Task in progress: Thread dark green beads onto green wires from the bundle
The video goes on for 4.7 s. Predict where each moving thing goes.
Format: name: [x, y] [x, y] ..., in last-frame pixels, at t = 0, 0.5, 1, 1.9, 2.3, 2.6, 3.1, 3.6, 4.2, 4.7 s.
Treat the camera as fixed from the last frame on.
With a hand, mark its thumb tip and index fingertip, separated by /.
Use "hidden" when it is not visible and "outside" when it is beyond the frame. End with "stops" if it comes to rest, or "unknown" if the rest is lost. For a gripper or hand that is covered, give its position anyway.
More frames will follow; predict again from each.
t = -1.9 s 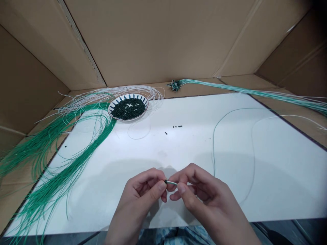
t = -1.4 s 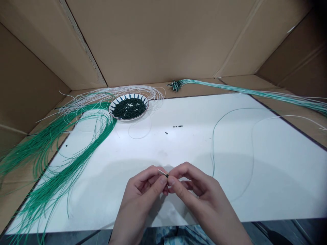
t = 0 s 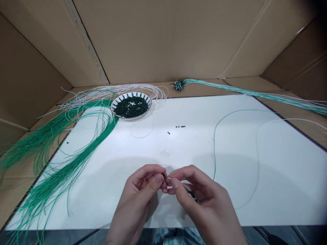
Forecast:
left hand: [168, 172]/[164, 172] [168, 173]/[165, 173] [168, 175]/[167, 177] [171, 174]/[168, 175] [170, 176]/[168, 175] [172, 175]/[169, 175] [165, 172]/[168, 173] [168, 172]/[165, 172] [173, 174]/[168, 177] [170, 173]/[166, 179]
right hand: [168, 176]/[169, 187] [168, 176]/[169, 187] [170, 183]/[169, 193] [173, 182]/[170, 190] [171, 181]/[172, 192] [169, 179]/[171, 191] [168, 175]/[164, 179] [171, 177]/[173, 184] [174, 173]/[173, 185] [175, 173]/[172, 186]

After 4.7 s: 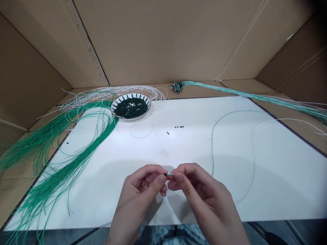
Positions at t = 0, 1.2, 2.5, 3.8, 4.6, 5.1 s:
first pinch of dark green beads: [166, 175] [165, 176] [167, 176] hidden [159, 175] [162, 177]
left hand: [170, 169]/[166, 176] [167, 170]/[168, 183] [167, 174]/[169, 179] [165, 170]/[161, 168] [159, 171]/[150, 167] [162, 175]/[155, 170]
right hand: [174, 170]/[172, 183] [175, 171]/[172, 184] [173, 178]/[172, 187] [172, 176]/[170, 184] [169, 182]/[168, 188] [170, 183]/[171, 190]

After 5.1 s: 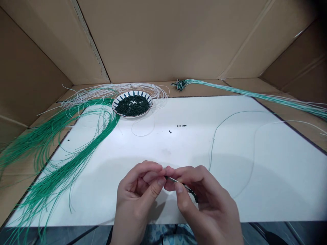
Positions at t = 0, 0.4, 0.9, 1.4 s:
first pinch of dark green beads: [166, 177] [167, 177] [167, 179] [170, 183]
left hand: [166, 175]/[159, 170] [167, 175]/[162, 169] [166, 176]/[165, 172] [167, 180]/[176, 182]
right hand: [174, 183]/[176, 190] [175, 182]/[177, 192] [177, 184]/[176, 193] [179, 191]/[178, 199]

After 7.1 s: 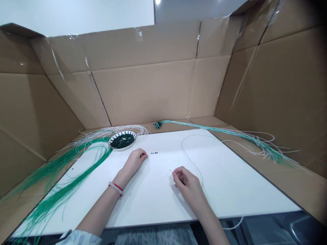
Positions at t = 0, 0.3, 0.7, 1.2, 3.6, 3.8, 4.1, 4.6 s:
green wire strung with beads: [187, 157] [187, 155] [188, 155] [188, 155] hidden hidden [152, 149] [153, 149]
second pinch of dark green beads: [147, 156] [150, 153] [154, 152] [154, 153] [131, 171] [131, 171] [131, 169] hidden
left hand: [149, 155]/[149, 152] [153, 153]/[152, 150] [155, 152]/[155, 149] [157, 152]/[156, 151] [131, 173]/[132, 170] [131, 173]/[132, 170] [131, 172]/[132, 169] [131, 173]/[134, 172]

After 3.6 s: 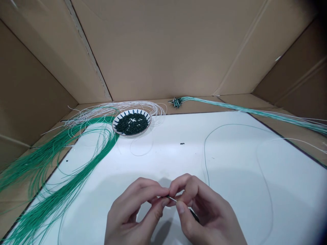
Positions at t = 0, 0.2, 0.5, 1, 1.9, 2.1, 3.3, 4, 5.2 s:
second pinch of dark green beads: [168, 197] [169, 197] [168, 195] hidden hidden hidden [180, 204] hidden [171, 197]
left hand: [165, 196]/[172, 199] [166, 196]/[173, 197] [164, 195]/[175, 199] [164, 193]/[175, 199] [164, 193]/[177, 200] [164, 194]/[178, 200] [178, 203]/[184, 207] [176, 199]/[181, 212] [177, 196]/[175, 195]

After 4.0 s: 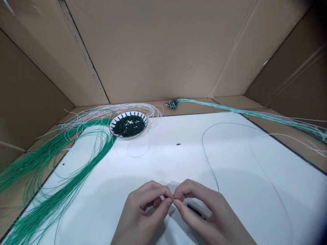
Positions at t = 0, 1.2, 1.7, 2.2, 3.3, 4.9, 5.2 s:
green wire strung with beads: [204, 152] [203, 154] [203, 154] [203, 153] [201, 154] [199, 156] [197, 154]
second pinch of dark green beads: hidden [167, 195] [166, 195] [169, 199] [167, 198] [162, 191] [161, 189]
left hand: [172, 197]/[177, 209] [172, 194]/[171, 193] [169, 194]/[170, 194] [166, 197]/[173, 199] [169, 195]/[168, 198] [164, 186]/[160, 179] [166, 186]/[156, 178]

